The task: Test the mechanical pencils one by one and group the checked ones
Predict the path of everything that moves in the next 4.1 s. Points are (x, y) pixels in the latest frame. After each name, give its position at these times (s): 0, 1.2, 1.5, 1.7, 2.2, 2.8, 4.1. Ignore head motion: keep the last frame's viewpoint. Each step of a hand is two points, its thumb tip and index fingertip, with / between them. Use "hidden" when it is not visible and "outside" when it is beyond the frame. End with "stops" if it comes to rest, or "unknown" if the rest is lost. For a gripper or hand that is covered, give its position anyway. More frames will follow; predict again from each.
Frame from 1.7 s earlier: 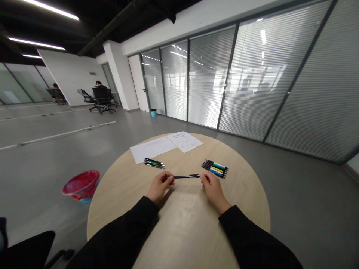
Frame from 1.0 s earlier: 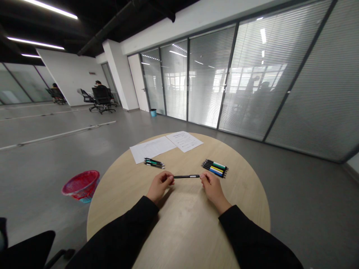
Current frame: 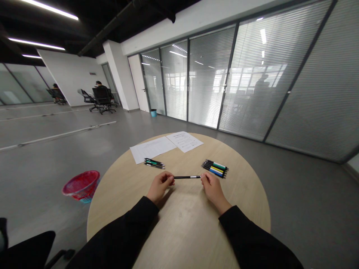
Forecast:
left hand: (175, 177)/(173, 179) (175, 177)/(173, 179) (175, 177)/(173, 179) (175, 177)/(173, 178) (176, 177)/(174, 178) (176, 179)/(174, 179) (177, 177)/(173, 188)
right hand: (202, 175)/(203, 183) (202, 175)/(203, 183) (202, 174)/(203, 183) (201, 175)/(201, 182) (198, 179)/(196, 178) stops

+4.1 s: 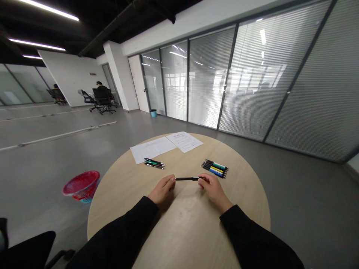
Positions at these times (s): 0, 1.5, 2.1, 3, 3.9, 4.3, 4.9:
left hand: (177, 177)/(173, 188) (177, 181)/(174, 179) (174, 176)/(174, 180) (175, 176)/(173, 182) (174, 176)/(173, 183) (174, 177)/(173, 181) (173, 175)/(172, 181)

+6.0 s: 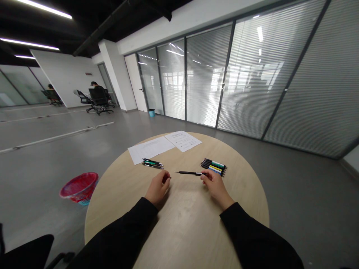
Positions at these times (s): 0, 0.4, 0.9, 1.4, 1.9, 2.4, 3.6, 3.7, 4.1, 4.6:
small metal pencil tip cone: (170, 177) (171, 179) (172, 182) stops
left hand: (170, 179)/(169, 180) (171, 185)/(172, 186) (172, 186)/(173, 184) (174, 179)/(172, 180) (171, 176)/(169, 176) (169, 173)/(167, 176) (167, 172)/(165, 175) (167, 171)/(165, 176) (168, 172)/(165, 174) (173, 179)/(173, 179)

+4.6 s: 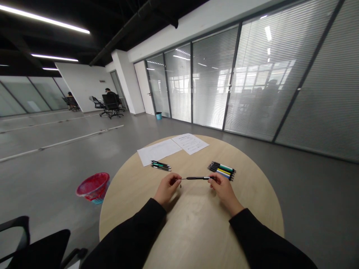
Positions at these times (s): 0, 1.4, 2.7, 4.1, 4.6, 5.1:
black mechanical pencil: (199, 178) (196, 183) (194, 187) stops
thin inner pencil tube: (184, 179) (181, 178) (186, 186) (197, 182) (196, 184) (197, 185)
left hand: (181, 181)/(181, 180) (176, 179)/(176, 181) (182, 186)/(184, 188) (184, 196)/(184, 196) (183, 198)/(184, 196) (184, 199)/(185, 196)
right hand: (209, 180)/(208, 178) (203, 186)/(206, 191) (203, 188)/(202, 192) (207, 186)/(207, 190) stops

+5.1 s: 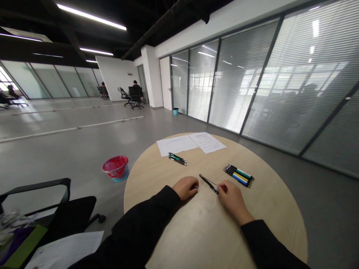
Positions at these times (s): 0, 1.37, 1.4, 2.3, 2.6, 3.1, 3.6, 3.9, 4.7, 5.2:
black mechanical pencil: (209, 184) (209, 184) (209, 184) (209, 184) (213, 183) (214, 174) (217, 172) (217, 172) (219, 171) (222, 168)
thin inner pencil tube: (211, 182) (203, 187) (204, 187) (203, 186) (203, 186) (203, 186) (203, 186) (203, 185) (207, 185) (210, 177)
left hand: (197, 192)/(198, 189) (191, 182)/(190, 183) (191, 183)/(190, 183) (190, 183)/(190, 183) (190, 183)/(190, 183) (190, 178)/(192, 178) (195, 178)/(197, 178) (198, 176)/(199, 179) (201, 181)/(200, 184) (203, 178)/(204, 180)
right hand: (220, 187)/(220, 191) (212, 194)/(213, 197) (212, 194)/(213, 197) (218, 192)/(216, 191) (219, 191)/(219, 192) (220, 186)/(219, 185) (223, 183)/(222, 181) (223, 181)/(223, 180) (224, 180)/(225, 179) (227, 178)/(228, 177)

